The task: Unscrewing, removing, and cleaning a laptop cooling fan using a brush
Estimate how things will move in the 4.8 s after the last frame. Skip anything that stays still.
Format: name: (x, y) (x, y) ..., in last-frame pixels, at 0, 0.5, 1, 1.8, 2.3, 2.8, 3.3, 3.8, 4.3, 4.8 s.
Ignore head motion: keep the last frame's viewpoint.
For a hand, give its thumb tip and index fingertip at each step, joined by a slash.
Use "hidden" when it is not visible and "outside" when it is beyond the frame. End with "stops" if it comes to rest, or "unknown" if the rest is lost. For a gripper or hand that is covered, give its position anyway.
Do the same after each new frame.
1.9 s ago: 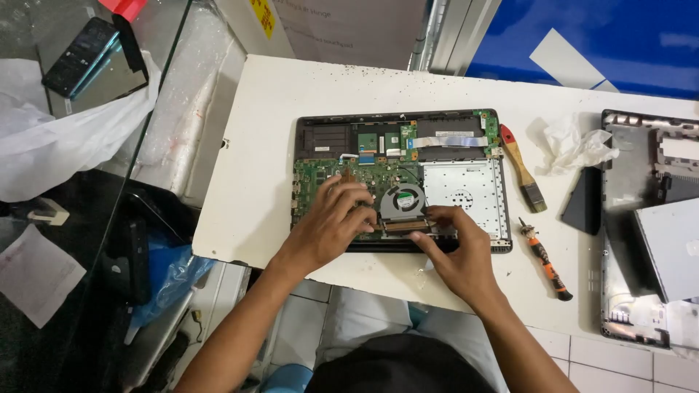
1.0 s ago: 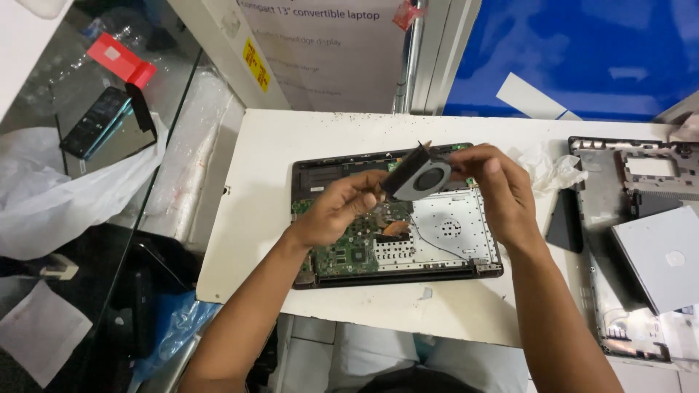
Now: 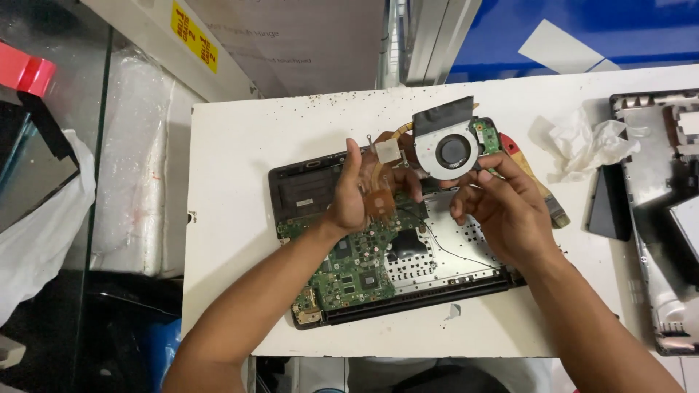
wooden brush with red tip: (530, 178) (530, 178) (530, 178) (530, 178) (530, 178) (555, 165) (529, 148) (499, 145) (513, 157) (520, 160)
left hand: (341, 147)/(412, 133) (350, 150)/(404, 143) (349, 152)/(395, 135) (352, 150)/(394, 145) (355, 152)/(397, 148) (371, 151)/(407, 145) (384, 147)/(410, 140) (379, 145)/(406, 137) (392, 146)/(417, 127) (393, 146)/(417, 127)
right hand: (487, 177)/(472, 169) (484, 180)/(476, 172) (478, 179)/(472, 171) (475, 183)/(461, 175) (534, 185)/(550, 172) (553, 186)/(564, 171) (502, 156)/(504, 150) (483, 146)/(490, 140) (480, 162)/(487, 156) (488, 155)/(500, 161)

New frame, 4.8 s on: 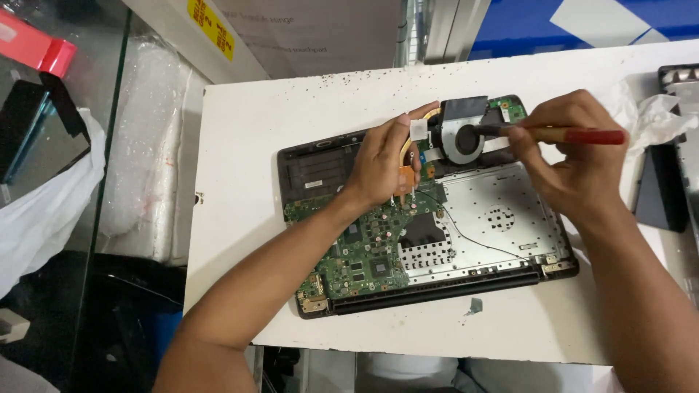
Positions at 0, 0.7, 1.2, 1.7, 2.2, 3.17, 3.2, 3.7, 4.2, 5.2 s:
wooden brush with red tip: (546, 134) (529, 132) (541, 135) (537, 141) (554, 137) (556, 144) (561, 144) (561, 143) (593, 123) (596, 126)
right hand: (509, 127)/(522, 134) (519, 123)/(524, 127) (524, 121)/(541, 126) (499, 140)/(506, 142) (507, 137)/(518, 134) (507, 141)/(521, 147) (510, 140)/(526, 148) (501, 149)/(502, 149) (533, 116)/(540, 118) (527, 121)/(535, 119)

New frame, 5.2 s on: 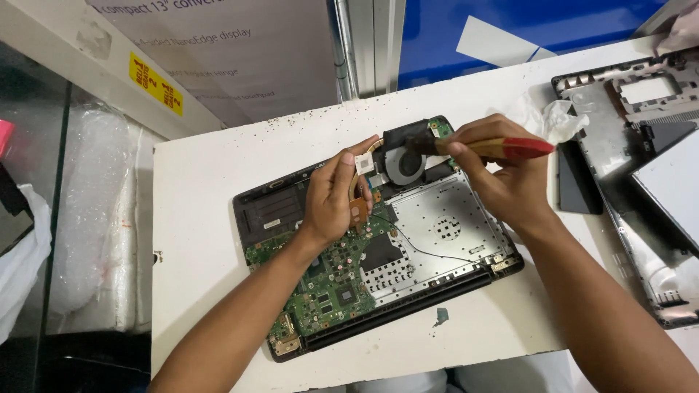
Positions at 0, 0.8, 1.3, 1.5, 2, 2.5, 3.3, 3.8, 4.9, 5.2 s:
cooling fan with copper heatsink: (399, 160) (388, 148) (387, 147) (389, 147) (396, 154) (397, 157) (390, 153) (394, 156) (425, 182) (430, 161)
wooden brush with red tip: (481, 146) (503, 143) (491, 150) (502, 147) (466, 168) (484, 160) (468, 165) (520, 154) (507, 142) (533, 134)
left hand: (346, 159)/(374, 139) (324, 154)/(351, 133) (324, 157)/(351, 136) (323, 155)/(351, 134) (332, 157)/(361, 139) (335, 157)/(364, 140) (331, 156)/(356, 137) (332, 169)/(361, 147) (403, 244)/(420, 216) (412, 235)/(400, 188)
right hand: (444, 142)/(451, 140) (478, 131)/(484, 136) (465, 142)/(474, 140) (473, 135)/(484, 134) (427, 170)/(436, 166) (454, 153)/(460, 155) (441, 160)/(447, 162) (494, 131)/(479, 138) (457, 166)/(444, 157) (477, 158)/(464, 143)

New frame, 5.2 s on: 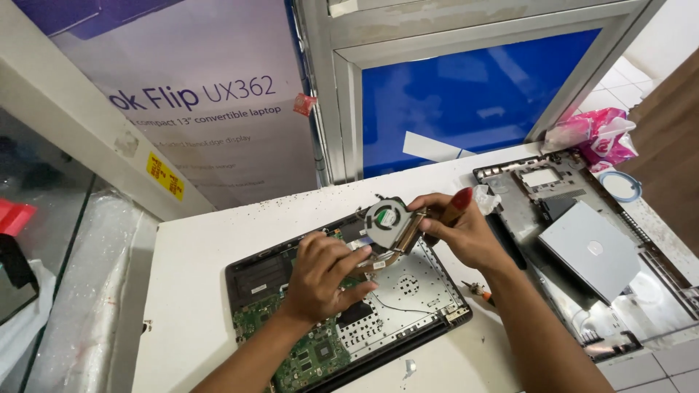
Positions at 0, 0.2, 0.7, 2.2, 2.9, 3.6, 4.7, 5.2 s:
cooling fan with copper heatsink: (386, 228) (397, 211) (388, 204) (380, 220) (395, 255) (394, 266) stops
wooden brush with red tip: (454, 207) (472, 208) (462, 225) (478, 219) (441, 230) (437, 227) (423, 228) (429, 230)
left hand: (376, 286)/(365, 249) (366, 263)/(334, 217) (360, 257)/(325, 211) (354, 245)/(346, 224) (369, 264)/(365, 246) (368, 274)/(370, 243) stops
right hand: (419, 225)/(410, 216) (428, 220)/(428, 197) (411, 235)/(423, 215) (502, 195)/(462, 193) (421, 214)/(426, 240) (414, 215)/(427, 239) (402, 223)/(408, 229) (402, 228)/(412, 238)

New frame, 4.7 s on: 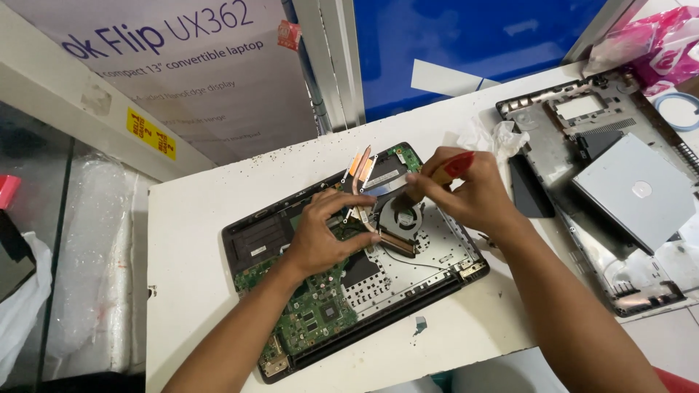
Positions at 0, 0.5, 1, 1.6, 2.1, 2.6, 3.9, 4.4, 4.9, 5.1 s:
wooden brush with red tip: (435, 179) (442, 182) (449, 171) (444, 173) (436, 184) (433, 196) (436, 200) (439, 185) (445, 172) (431, 178)
left hand: (377, 238)/(372, 201) (378, 233)/(373, 203) (378, 232)/(373, 207) (378, 232)/(371, 209) (379, 231)/(371, 207) (380, 232)/(371, 213) (381, 231)/(371, 212) (382, 232)/(371, 213) (382, 232)/(372, 196) (379, 234)/(364, 185)
right hand: (409, 175)/(416, 181) (409, 181)/(421, 192) (419, 169)/(435, 181) (416, 167)/(438, 188) (408, 183)/(420, 196) (404, 208)/(414, 217) (401, 215)/(423, 224) (402, 195)/(413, 202) (414, 166)/(424, 187) (406, 172)/(404, 185)

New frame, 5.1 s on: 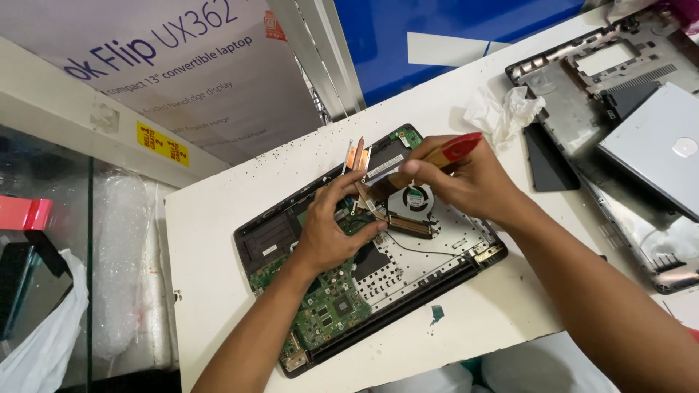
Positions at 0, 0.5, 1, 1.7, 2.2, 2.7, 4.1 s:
cooling fan with copper heatsink: (407, 206) (408, 208) (408, 209) (408, 210) (372, 200) (371, 198) (403, 218)
wooden brush with red tip: (428, 165) (419, 170) (418, 172) (417, 174) (413, 203) (411, 203) (427, 188)
left hand: (384, 226)/(363, 177) (385, 227)/(366, 188) (386, 225)/(367, 192) stops
right hand: (399, 162)/(400, 174) (395, 162)/(395, 179) (394, 168)/(394, 181) (394, 170)/(393, 180) (381, 204)/(383, 208) (378, 205)/(383, 209) (398, 178)/(404, 202)

